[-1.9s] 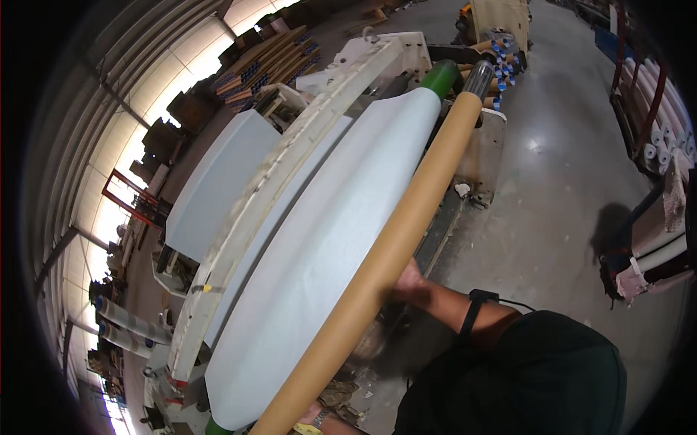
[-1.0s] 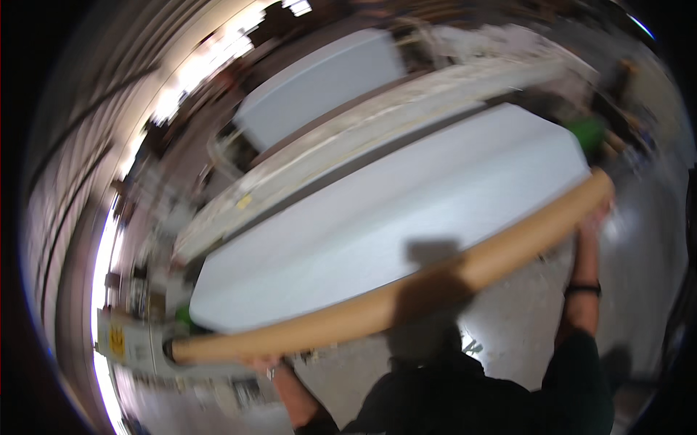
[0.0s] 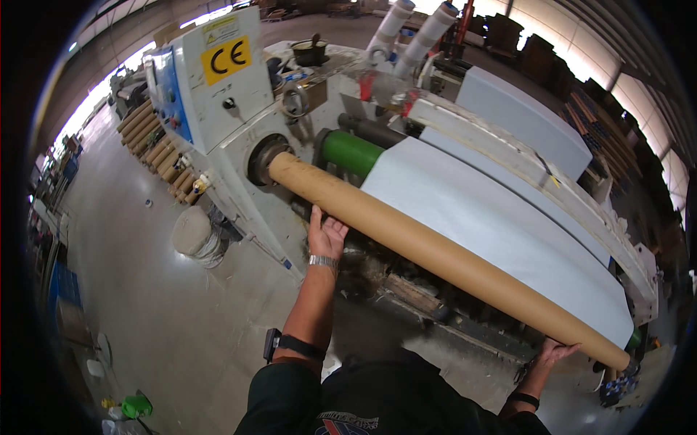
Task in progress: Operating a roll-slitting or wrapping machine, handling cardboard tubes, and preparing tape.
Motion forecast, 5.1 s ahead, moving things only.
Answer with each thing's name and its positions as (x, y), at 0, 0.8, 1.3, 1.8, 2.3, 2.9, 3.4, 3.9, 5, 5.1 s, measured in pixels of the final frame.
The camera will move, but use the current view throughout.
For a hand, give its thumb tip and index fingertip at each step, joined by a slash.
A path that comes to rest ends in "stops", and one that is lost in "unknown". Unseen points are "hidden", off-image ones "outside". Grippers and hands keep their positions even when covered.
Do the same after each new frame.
long brown cardboard tube: (446, 259) (448, 283) (432, 258) (446, 267) (445, 267) (457, 268) stops
left hand: (309, 209)/(322, 203) (159, 171)/(154, 169) (160, 129)/(156, 121) (160, 128)/(157, 120) (159, 129)/(158, 121) (180, 154)/(175, 151) (176, 153)/(170, 150) (144, 135)/(143, 125) (159, 145)/(160, 126) (164, 158)/(167, 141)
right hand: (579, 344)/(578, 329) (556, 343)/(551, 320) (397, 245)/(386, 223) (444, 268)/(442, 251) (434, 268)/(424, 253) (361, 298)/(352, 298) (329, 350)/(330, 355) (333, 348)/(336, 350) (274, 409)/(273, 408) (273, 410)/(272, 410)

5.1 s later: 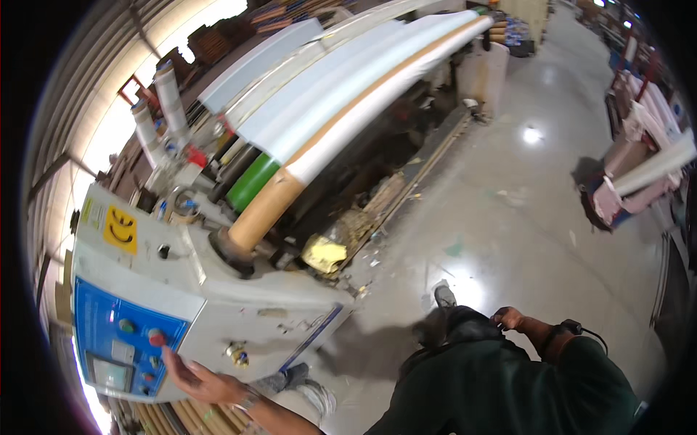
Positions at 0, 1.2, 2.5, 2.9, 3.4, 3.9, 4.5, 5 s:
left hand: (191, 360)/(172, 352) (486, 279)/(481, 275) (585, 208)/(583, 209) (593, 204)/(591, 206) (623, 212)/(624, 211) (631, 231)/(632, 229) (649, 255)/(650, 255) (650, 248)/(651, 250)
right hand: (492, 317)/(492, 319) (562, 341)/(558, 342) (619, 294)/(614, 297) (616, 297)/(612, 300) (634, 300)/(631, 301) (623, 320)/(621, 321) (608, 311)/(601, 318) (628, 295)/(621, 295)

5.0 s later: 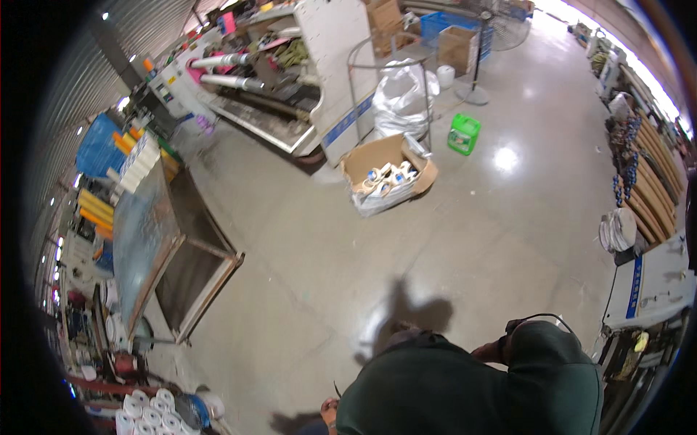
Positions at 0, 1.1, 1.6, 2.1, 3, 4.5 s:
left hand: (334, 403)/(329, 400) (356, 395)/(352, 393) (375, 406)/(371, 405) (378, 408)/(376, 408) (373, 429)/(372, 428) (244, 419)/(245, 420)
right hand: (468, 367)/(467, 366) (450, 335)/(449, 333) (445, 316)/(442, 314) (415, 318)/(412, 315) (363, 341)/(362, 338) (216, 351)/(217, 349)

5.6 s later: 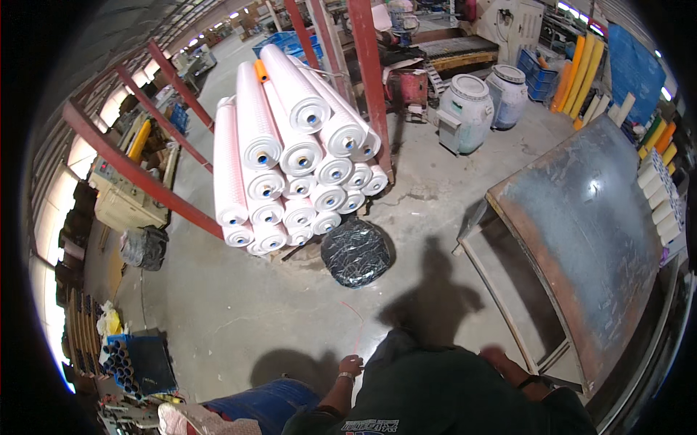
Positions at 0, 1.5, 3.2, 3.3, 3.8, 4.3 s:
red metal rack loaded with printed rolls: (292, 147) (292, 147) (301, 117) (297, 120) (293, 137) (303, 142)
left hand: (364, 361)/(362, 357) (350, 127)/(345, 125) (363, 46)/(352, 50) (366, 55)/(357, 57) (368, 43)/(359, 52) (347, 47)/(336, 56)
right hand: (479, 356)/(479, 356) (466, 193)/(466, 193) (364, 52)/(358, 48) (339, 38)/(335, 34) (313, 34)/(312, 31) (304, 37)/(304, 37)

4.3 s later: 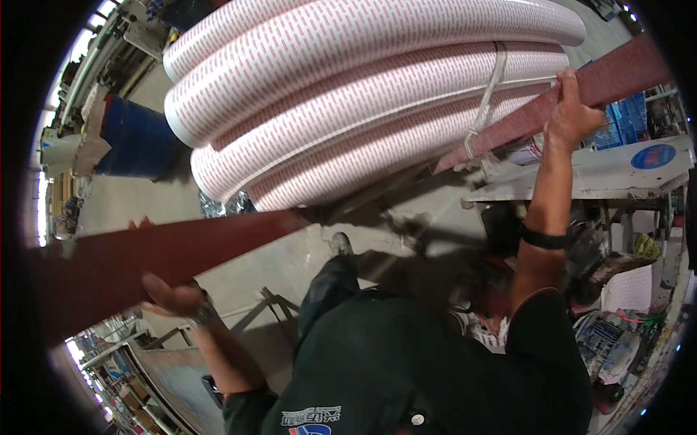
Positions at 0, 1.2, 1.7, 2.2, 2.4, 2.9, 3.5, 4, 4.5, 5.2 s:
red metal rack loaded with printed rolls: (365, 109) (361, 118) (365, 127) (360, 132) (358, 137) (367, 141) (365, 137) (382, 120) (405, 101) (405, 101)
left hand: (146, 274)/(123, 239) (143, 302)/(135, 223) (184, 368)/(158, 296) (183, 385)/(159, 306) (174, 386)/(149, 299) (161, 391)/(143, 298) (171, 393)/(147, 296) (191, 354)/(179, 297) (186, 310)/(173, 295) (206, 294)/(207, 293)
right hand: (567, 72)/(571, 76) (554, 76)/(548, 75) (570, 108)/(562, 102) (554, 125)/(545, 122) (553, 143)/(545, 139) (553, 175)/(551, 169) (558, 170)/(552, 161) (564, 160)/(555, 147) (442, 243)/(448, 226) (324, 282)/(331, 275)

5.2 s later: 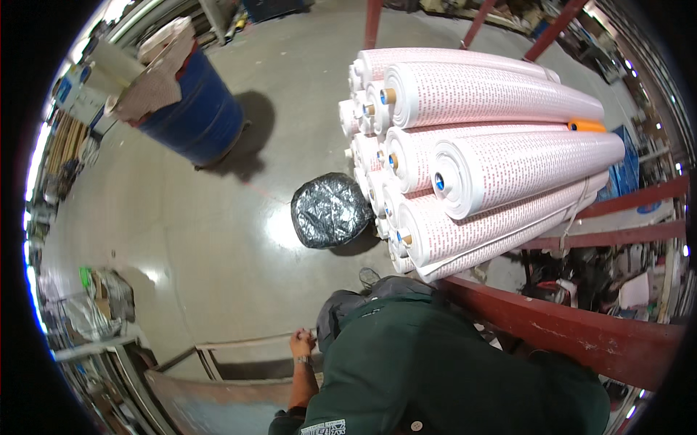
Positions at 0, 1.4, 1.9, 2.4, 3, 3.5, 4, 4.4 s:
left hand: (307, 329)/(305, 327) (194, 162)/(194, 158) (258, 58)/(259, 58) (254, 49)/(255, 49) (291, 16)/(290, 19) outside outside outside
right hand: (465, 310)/(464, 305) (286, 168)/(290, 164) (294, 111)/(299, 118) (317, 62)/(319, 68) (342, 21)/(346, 26) outside/(366, 2) outside outside

